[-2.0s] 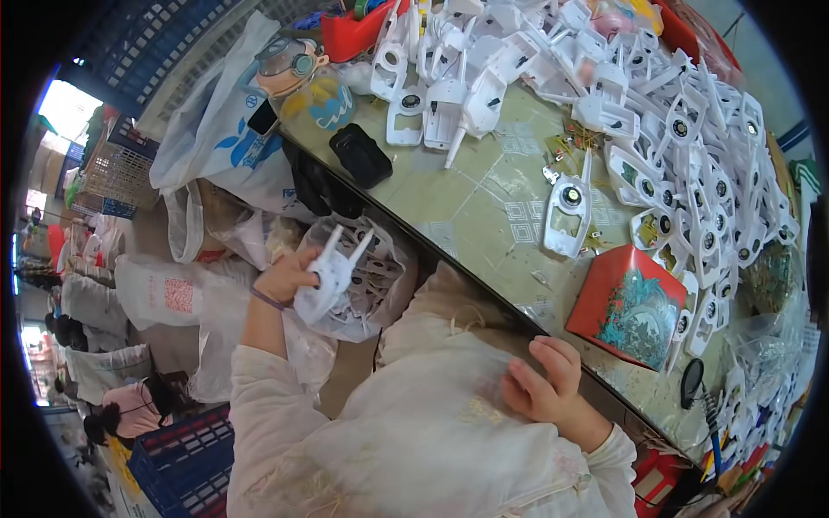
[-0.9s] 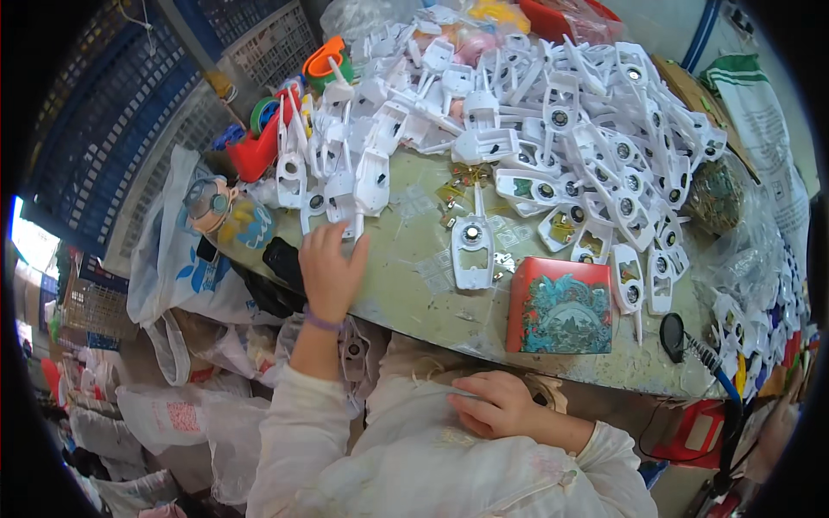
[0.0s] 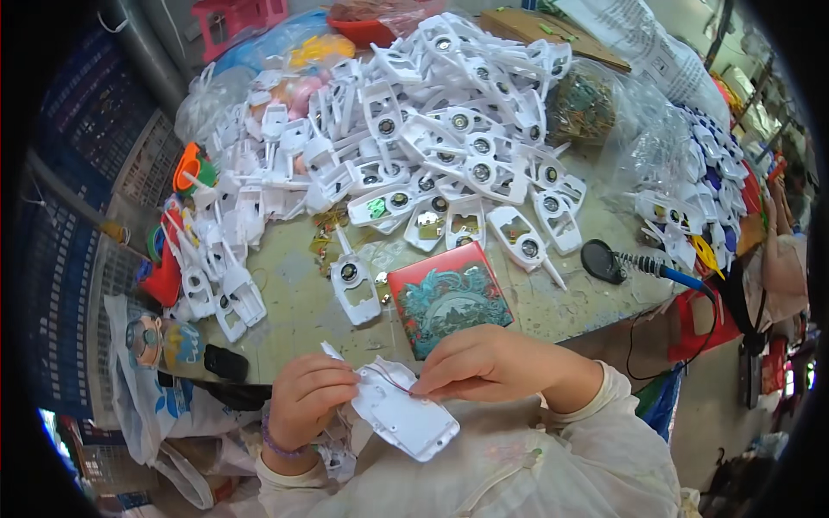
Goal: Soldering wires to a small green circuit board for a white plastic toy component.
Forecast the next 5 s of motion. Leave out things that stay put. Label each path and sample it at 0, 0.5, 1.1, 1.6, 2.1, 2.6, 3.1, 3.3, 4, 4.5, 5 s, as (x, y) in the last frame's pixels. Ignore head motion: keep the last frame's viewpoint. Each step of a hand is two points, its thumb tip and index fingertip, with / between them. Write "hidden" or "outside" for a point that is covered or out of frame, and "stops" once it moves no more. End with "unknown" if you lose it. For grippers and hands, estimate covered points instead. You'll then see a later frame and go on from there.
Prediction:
white back shell with wires: (403, 411) (394, 404) (358, 342) (390, 354) (363, 364) (365, 364) (407, 379) (401, 377) (378, 372) (408, 362) (372, 350)
white front shell with speaker: (465, 225) (465, 225) (465, 225) (465, 225) (474, 224) (490, 223) (489, 225) (482, 222) (419, 215) (443, 264) (435, 242)
small green circuit board: (465, 224) (465, 224) (465, 224) (465, 224) (471, 214) hidden hidden hidden (443, 216) (479, 325) (445, 303)
left hand: (350, 399)/(354, 394) (344, 400)/(350, 388) (383, 389)/(379, 364) (361, 360)/(366, 356) (346, 354)/(346, 347) (364, 358)/(364, 349) (418, 381)/(423, 375) (408, 377)/(414, 373) (389, 347)/(394, 342) (402, 323)/(408, 315) (378, 359)/(380, 351)
right hand: (442, 400)/(414, 389) (425, 404)/(408, 378) (395, 380)/(387, 369) (488, 244)/(487, 234) (485, 218)/(483, 215) (508, 215)/(507, 210) (484, 196)/(481, 194) (474, 186)/(468, 182) (459, 213)/(427, 182) (499, 313)/(466, 305) (457, 328)/(473, 302)

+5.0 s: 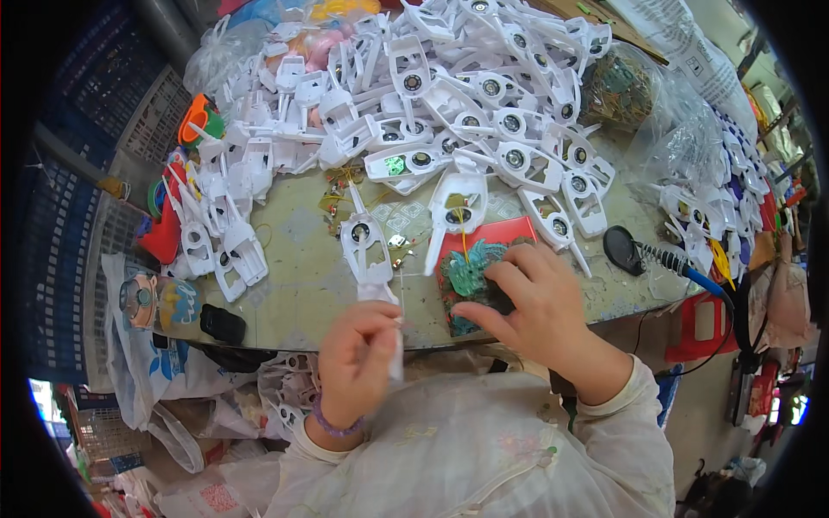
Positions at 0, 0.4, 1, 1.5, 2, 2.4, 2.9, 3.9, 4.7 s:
white back shell with wires: (385, 324) (421, 358) (359, 359) (361, 361) (424, 362) (429, 366) (413, 341) (448, 376) (444, 361)
white front shell with speaker: (457, 207) (442, 217) (446, 210) (408, 228) (515, 191) (504, 291) (511, 253) (503, 236) (486, 228)
small green circuit board: (464, 275) (463, 278) (436, 215) (417, 171) (553, 130) (520, 288) (495, 294) (484, 305) (475, 299)
left hand: (386, 331)/(389, 323) (432, 315)/(433, 308) (352, 351)/(352, 345) (355, 351)/(358, 344) (449, 310)/(455, 309) (446, 316)/(451, 317) (413, 318)/(414, 309) (446, 342)/(448, 333) (456, 342)/(466, 328)
right hand: (474, 303)/(493, 276) (482, 295)/(496, 283) (419, 286)/(419, 280) (414, 185)/(417, 171) (558, 116)/(539, 91) (523, 294)/(515, 253) (488, 309)/(485, 286) (475, 343)/(476, 331) (498, 308)/(498, 282)

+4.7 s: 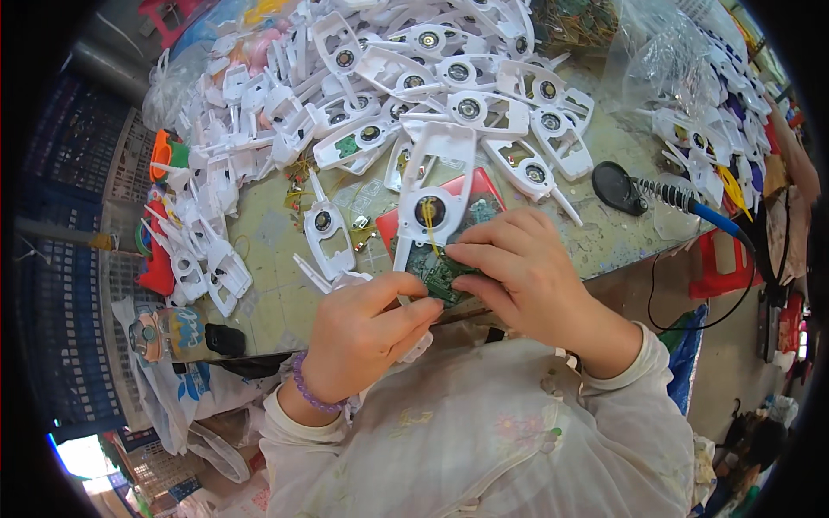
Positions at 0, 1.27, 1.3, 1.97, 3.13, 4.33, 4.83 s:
small green circuit board: (439, 275) (448, 269) (445, 269) (458, 267) hidden (452, 268) (451, 269)
blue-handled soldering iron: (701, 211) (701, 211) (701, 211) (781, 309) (570, 349) (546, 378) (570, 355)
right hand: (467, 281)/(458, 253) (589, 243)/(595, 223) (627, 235)/(632, 223) (779, 312)/(789, 303) (601, 383)/(594, 358) (551, 424)/(558, 401) (564, 411)/(584, 382)

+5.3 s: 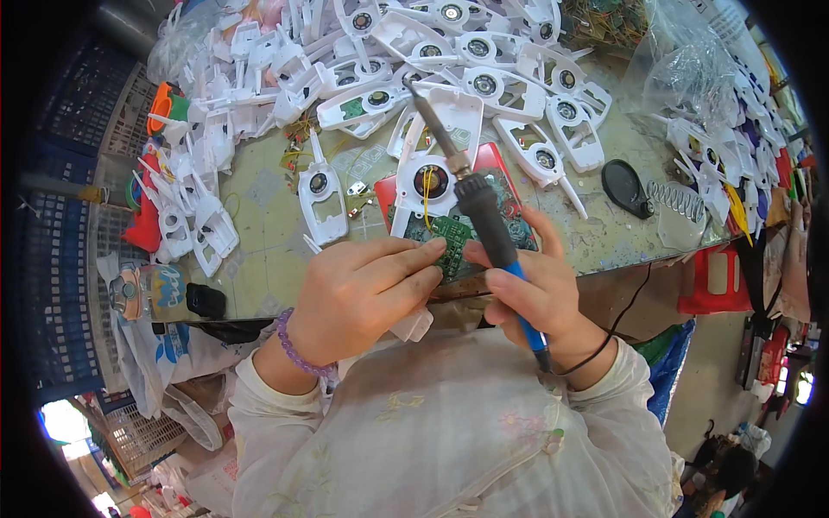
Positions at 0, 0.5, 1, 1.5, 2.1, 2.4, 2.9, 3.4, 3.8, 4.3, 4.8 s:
white back shell with wires: (412, 324) (411, 326) (409, 324) (419, 335) (387, 307) (394, 309) (415, 318) (433, 305) stops
small green circuit board: (449, 243) (446, 241) (440, 249) (433, 252) (432, 245) (434, 243) (437, 247) (441, 245) (448, 246) stops
blue-handled soldering iron: (490, 227) (474, 226) (470, 230) (467, 230) (465, 228) (465, 227) (464, 227) (463, 228) (499, 232) (566, 307) (562, 308)
left hand: (417, 294)/(430, 270) (417, 292)/(432, 268) (408, 295)/(422, 277) (412, 320)/(423, 302) (370, 277)/(368, 262) (371, 264)/(371, 248) (414, 275)/(423, 264) stops
right hand: (468, 311)/(480, 274) (465, 307)/(469, 266) (460, 303)/(466, 266) (460, 304)/(465, 267) (451, 298)/(457, 262) (453, 300)/(458, 261) (452, 299)/(460, 262) (452, 300)/(459, 263) (494, 315)/(501, 262) (630, 328)/(605, 314) (622, 327)/(596, 312)

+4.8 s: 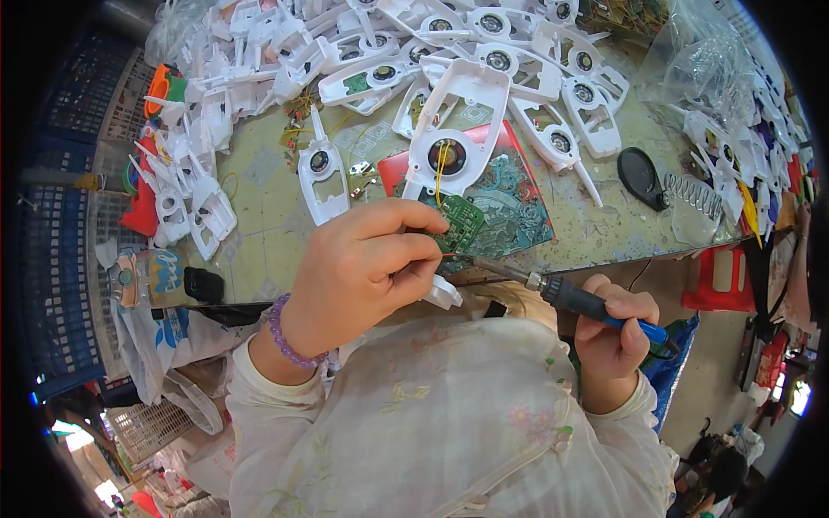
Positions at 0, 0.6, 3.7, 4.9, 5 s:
blue-handled soldering iron: (576, 300) (552, 347) (557, 351) (737, 311) (766, 303)
right hand: (637, 325)/(612, 307) (571, 391)/(567, 375) (578, 396)/(569, 378) (747, 366)/(749, 335) (781, 350)/(774, 322)

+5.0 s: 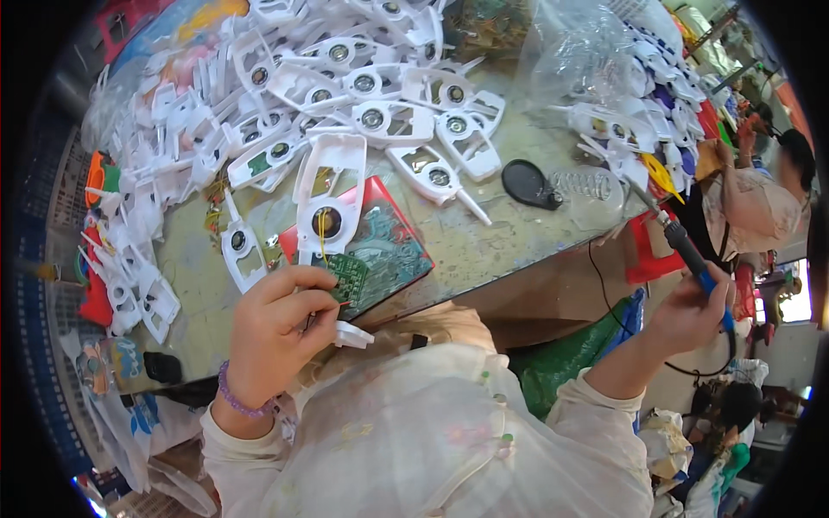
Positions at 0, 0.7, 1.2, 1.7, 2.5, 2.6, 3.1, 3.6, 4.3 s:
white back shell with wires: (351, 337) (361, 334) (305, 346) (262, 315) (227, 346) (228, 340) (230, 344) (230, 358) (206, 386)
white front shell with speaker: (329, 199) (329, 199) (272, 231) (206, 274) (220, 323) (217, 311) (225, 342) (218, 349) (197, 378)
small green circuit board: (346, 278) (362, 272) (296, 300) (240, 291) (238, 329) (243, 315) (233, 339) (228, 344) (218, 366)
blue-handled soldering iron: (688, 253) (621, 198) stops
left hand: (330, 312)/(328, 305) (342, 311)/(339, 303) (281, 330)/(279, 323) (243, 327)/(234, 320) (234, 351)/(222, 347) (236, 336)/(225, 330) (253, 351)/(244, 342) (236, 375)/(188, 343) (226, 418)/(195, 357)
right hand: (725, 286)/(708, 265) (512, 238)/(519, 232) (294, 172)/(292, 152) (279, 287)/(233, 274) (273, 337)/(245, 325) (272, 325)/(246, 311) (278, 358)/(253, 348) (264, 353)/(251, 346) (307, 378)/(278, 380)

